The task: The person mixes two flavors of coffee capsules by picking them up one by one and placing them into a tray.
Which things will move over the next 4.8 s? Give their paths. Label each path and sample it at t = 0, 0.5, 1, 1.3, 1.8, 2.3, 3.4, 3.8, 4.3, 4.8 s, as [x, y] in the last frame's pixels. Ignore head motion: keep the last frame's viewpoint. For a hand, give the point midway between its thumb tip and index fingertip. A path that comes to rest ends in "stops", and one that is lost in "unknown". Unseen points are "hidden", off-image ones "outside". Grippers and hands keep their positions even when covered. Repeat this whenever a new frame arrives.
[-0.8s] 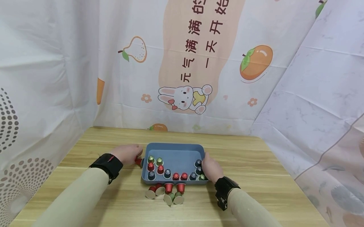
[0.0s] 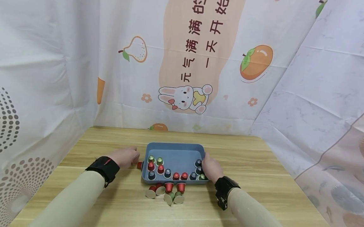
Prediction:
red coffee capsule: hidden [130, 156] [140, 142] [149, 140] [161, 144] [166, 151] [167, 162] stops
left hand: [134, 164] [134, 158] [146, 147] [153, 144] [164, 148] [169, 155] [171, 164] [170, 164] [163, 159] [148, 156]

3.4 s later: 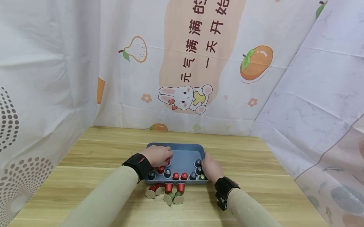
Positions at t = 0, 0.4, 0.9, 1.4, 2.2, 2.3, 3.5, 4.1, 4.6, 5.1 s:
red coffee capsule: [140, 162] [140, 162] [140, 162] [140, 162] [142, 161] [142, 161] [141, 157] [140, 154] [145, 155] [154, 161]
left hand: [171, 164] [170, 164] [163, 159] [148, 156] [145, 164] [145, 164] [143, 160] [142, 157] [147, 159] [157, 165]

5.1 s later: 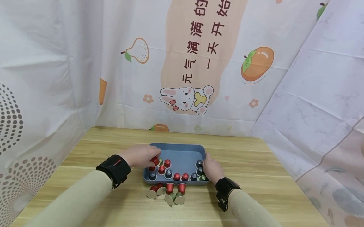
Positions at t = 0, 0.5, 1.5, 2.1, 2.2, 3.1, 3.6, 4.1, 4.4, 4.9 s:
red coffee capsule: [155, 161] [160, 167] [161, 174] [160, 177] stops
left hand: [158, 165] [164, 171] [163, 177] [160, 167] [157, 164] [149, 173] stops
right hand: [209, 160] [209, 161] [209, 160] [210, 160] [209, 160] [208, 158] [213, 159] [216, 158] [203, 167] [186, 188]

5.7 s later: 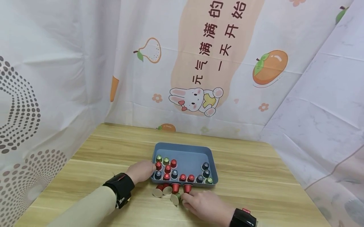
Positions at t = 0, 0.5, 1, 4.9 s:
green coffee capsule: [183, 200] [184, 198] [185, 197] [195, 165]
right hand: [185, 206] [185, 207] [187, 209] [198, 167]

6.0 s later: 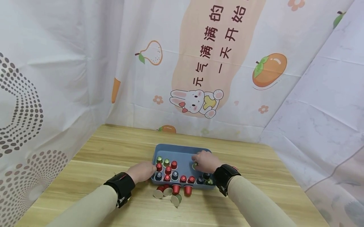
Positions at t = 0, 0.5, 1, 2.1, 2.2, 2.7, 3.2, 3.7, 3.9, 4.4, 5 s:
right hand: [198, 166] [195, 165] [190, 177] [190, 191] [190, 191] [191, 195] [192, 196] [192, 200] [192, 200] [191, 198] [192, 196]

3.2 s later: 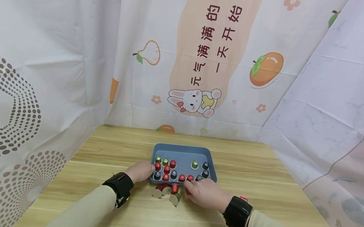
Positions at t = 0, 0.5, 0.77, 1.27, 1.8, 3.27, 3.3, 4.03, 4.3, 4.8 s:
red coffee capsule: [187, 191] [189, 194] [189, 195] [188, 194] [190, 190] [189, 165] [188, 165] [187, 164] stops
right hand: [190, 194] [191, 198] [191, 199] [190, 197] [190, 195] [190, 170] [190, 170] [189, 167] stops

